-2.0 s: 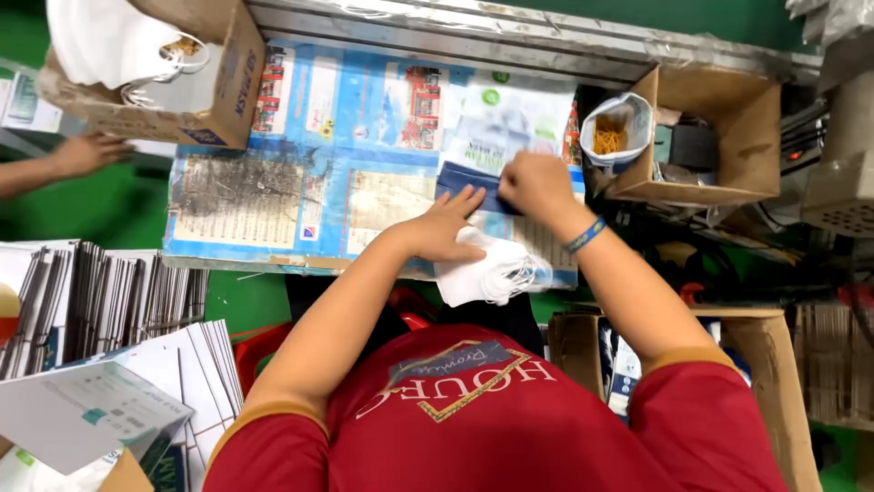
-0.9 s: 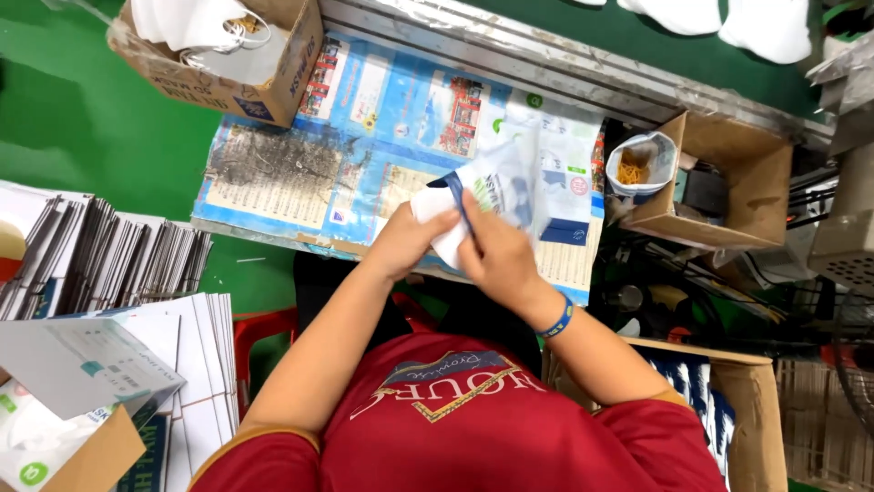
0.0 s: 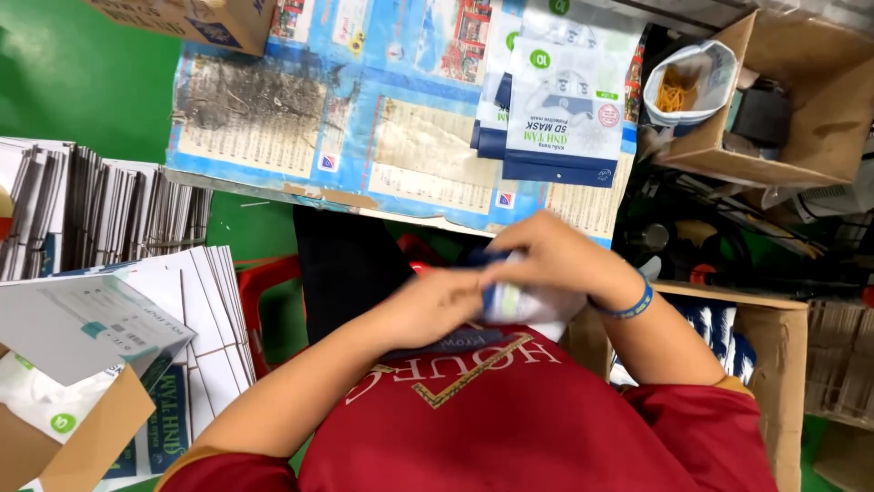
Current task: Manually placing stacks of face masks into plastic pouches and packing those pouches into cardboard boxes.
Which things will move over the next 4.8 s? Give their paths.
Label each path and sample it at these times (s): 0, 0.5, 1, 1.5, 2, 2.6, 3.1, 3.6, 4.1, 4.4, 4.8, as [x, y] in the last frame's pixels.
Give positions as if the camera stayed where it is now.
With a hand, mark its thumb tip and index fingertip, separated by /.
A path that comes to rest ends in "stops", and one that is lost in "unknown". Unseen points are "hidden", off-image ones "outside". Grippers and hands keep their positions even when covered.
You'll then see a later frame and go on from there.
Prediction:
white and blue mask pouch: [526, 290] [481, 233] [462, 217] [269, 41] stops
stack of white face masks: outside outside outside outside outside [405, 148] [440, 165] [421, 215] [466, 237] [449, 171] [411, 176]
white and blue mask pouch: [565, 112] [565, 112] [565, 112] [565, 112] [565, 112] [565, 112] [565, 112] [511, 109] [506, 101] [506, 148] [509, 224]
left hand: [479, 307]/[487, 304] [467, 243]/[461, 239] [425, 186]/[413, 184] outside outside [394, 172]/[386, 111] [409, 199]/[390, 123] [397, 205]/[409, 160] [464, 226]/[470, 195] [441, 150]/[459, 128] [431, 150]/[435, 140]
right hand: [490, 286]/[491, 264] [496, 235]/[496, 223] [502, 184]/[495, 176] outside outside [417, 169]/[414, 129] [420, 209]/[426, 146] [495, 172]/[494, 159] [500, 116]/[486, 105] [496, 134]/[488, 120] [433, 186]/[441, 139]

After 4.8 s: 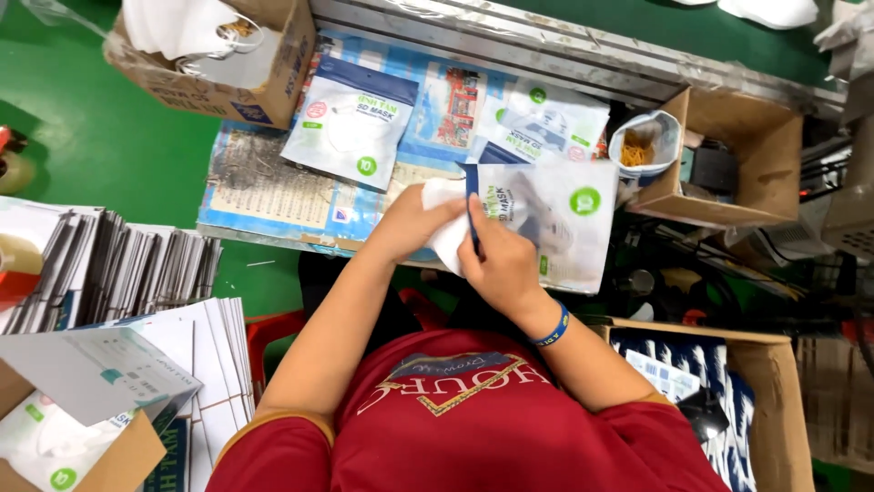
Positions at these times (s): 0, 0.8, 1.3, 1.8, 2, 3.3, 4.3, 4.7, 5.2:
white and blue mask pouch: [544, 219] [431, 317] [450, 304] [467, 324] [473, 321] [470, 300] [483, 290] [326, 130] [301, 61]
left hand: [461, 207]/[465, 200] [442, 304]/[452, 305] [438, 299]/[435, 276] [442, 300]/[430, 286] [430, 311]/[413, 300] [445, 297]/[437, 288] [437, 290]/[429, 281] [317, 86]/[329, 47] [341, 142]/[348, 62]
right hand: [466, 236]/[472, 194] [441, 319]/[430, 261] [463, 266]/[454, 247] [493, 277]/[491, 268] [503, 276]/[503, 265] [493, 291]/[488, 283] [498, 281]/[501, 276] [467, 205]/[455, 182] [483, 155]/[479, 131]

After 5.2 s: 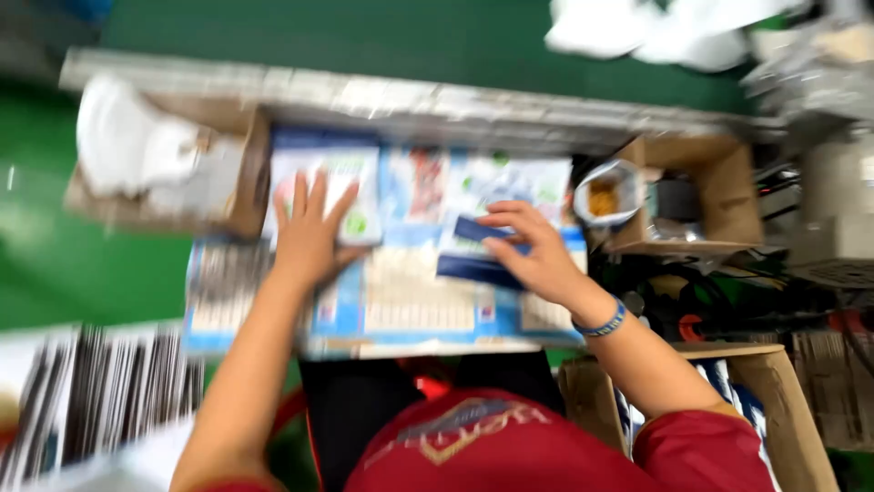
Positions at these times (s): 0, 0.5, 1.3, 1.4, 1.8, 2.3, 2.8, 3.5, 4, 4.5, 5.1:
white and blue mask pouch: [325, 189] [405, 286] stops
stack of white face masks: [598, 25] outside outside [563, 19] [517, 278] [512, 323] [477, 351] [531, 338] [543, 340] [530, 304] hidden
white and blue mask pouch: [512, 198] [512, 198] [512, 198] [512, 198] [512, 198] [512, 198] [537, 194] [507, 205] [503, 207] [542, 203] [493, 288]
left hand: [365, 249]/[362, 184] [399, 255]/[396, 230] [508, 1]/outside [510, 63]/outside [472, 286]/[461, 235] [471, 313]/[451, 258] [440, 328]/[426, 315] [512, 310]/[504, 249] [513, 310]/[503, 261] [481, 252]/[476, 237] [494, 321]/[504, 307]
right hand: [490, 246]/[483, 224] [563, 10]/outside outside [575, 15]/[535, 1] [483, 273]/[469, 252] [469, 301]/[462, 280] [573, 266]/[567, 252] [528, 251]/[529, 248] [525, 239]/[514, 233] [523, 258]/[519, 230] [510, 392]/[485, 367]

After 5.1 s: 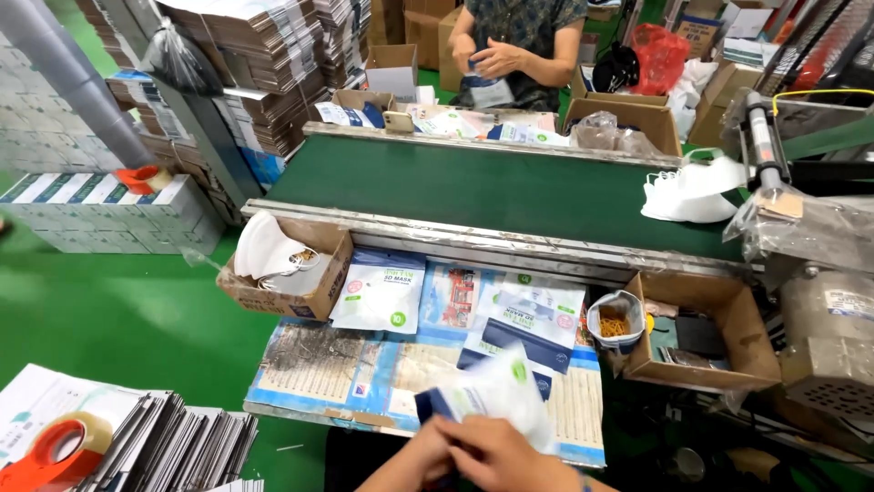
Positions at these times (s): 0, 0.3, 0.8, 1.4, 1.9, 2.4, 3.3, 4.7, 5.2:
white and blue mask pouch: [492, 396] [529, 469] [502, 436] [466, 428] [417, 299] [388, 285] [371, 282] stops
stack of white face masks: [686, 198] [686, 198] [686, 198] [686, 198] [686, 198] [686, 198] [471, 190] [411, 387] [419, 380]
left hand: [473, 410]/[489, 407] outside [477, 412]/[472, 406] [431, 418]/[424, 415] [410, 278]/[410, 252] [381, 308]/[399, 304] [491, 237]/[465, 216] [433, 426]/[436, 390] [438, 426]/[440, 390]
right hand: [455, 458]/[440, 424] [504, 480]/[497, 445] [501, 410]/[495, 404] [528, 419]/[520, 408] [473, 370]/[474, 345] [525, 323]/[532, 296] [497, 242]/[504, 244] [459, 429]/[469, 404] [458, 428]/[456, 397]

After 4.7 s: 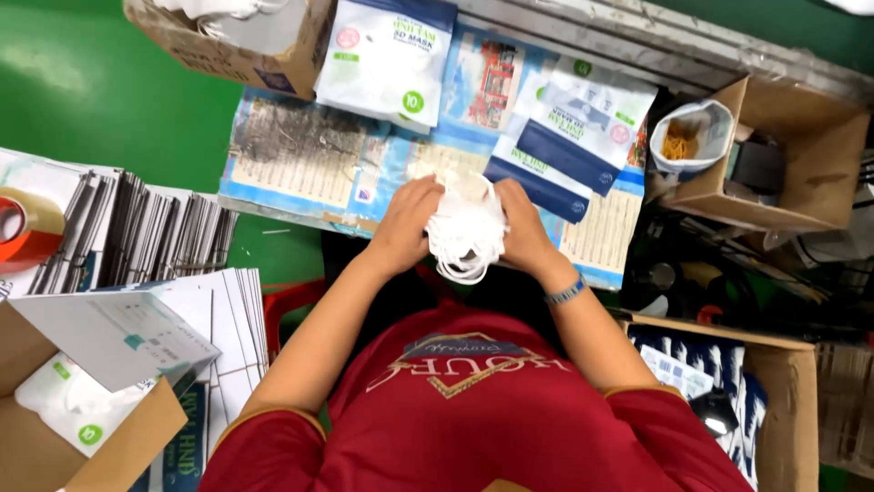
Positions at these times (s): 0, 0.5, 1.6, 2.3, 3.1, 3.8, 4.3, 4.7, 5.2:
stack of white face masks: [466, 225] [477, 218] [533, 235] [546, 179] [457, 204] hidden hidden hidden hidden
white and blue mask pouch: [584, 126] [584, 126] [553, 150] [618, 179] [532, 214] [484, 293] [513, 299] [489, 292] [381, 58]
left hand: [439, 232]/[444, 193] [446, 231]/[450, 193] [522, 228]/[528, 191] [505, 167]/[506, 164] [466, 185]/[479, 183] [448, 293]/[454, 289] [472, 263]/[469, 251] [450, 260]/[421, 255] [406, 75]/[401, 19]
right hand: [468, 231]/[480, 204] [470, 232]/[467, 199] [547, 177]/[553, 171] [559, 154]/[545, 146] [468, 217]/[466, 174] [476, 290]/[466, 265] [499, 244]/[494, 244] [513, 244]/[503, 238] [466, 17]/outside

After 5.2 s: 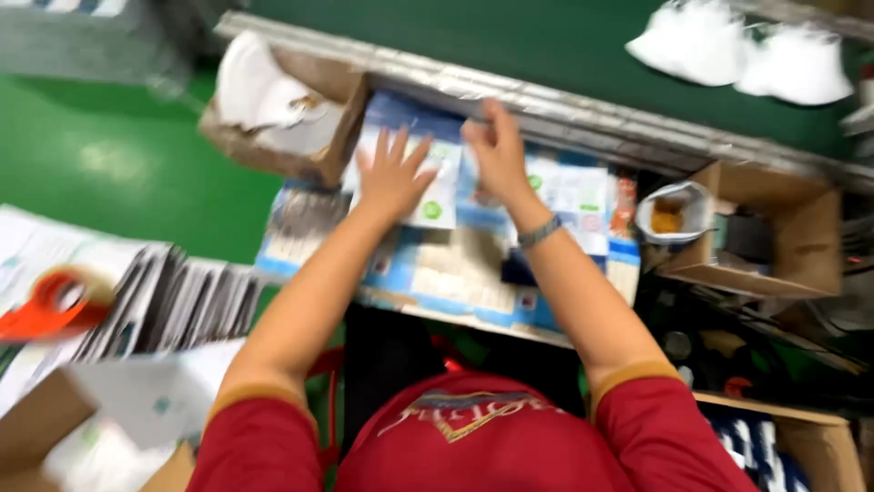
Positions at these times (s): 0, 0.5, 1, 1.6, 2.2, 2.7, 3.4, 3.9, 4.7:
white and blue mask pouch: [407, 164] [395, 162] [449, 178] stops
stack of white face masks: [690, 44] outside outside [477, 234] [468, 264] [520, 314] [563, 353] [541, 273] hidden
white and blue mask pouch: [567, 212] [567, 212] [567, 212] [567, 212] [567, 212] [600, 223] [564, 244] [605, 238] [549, 349]
left hand: [430, 173]/[423, 135] [420, 162]/[410, 129] [524, 18]/outside [462, 251]/[460, 184] [467, 263]/[459, 239] [508, 308]/[522, 295] [573, 345]/[576, 319] [544, 269]/[550, 254] [569, 408]/[579, 391]
right hand: [467, 128]/[484, 101] [623, 39]/[661, 25] [543, 42]/[539, 32] [506, 254]/[489, 220] [482, 275]/[499, 250] [629, 261]/[626, 246] [588, 245]/[577, 241] [600, 251]/[591, 236] [572, 386]/[552, 351]

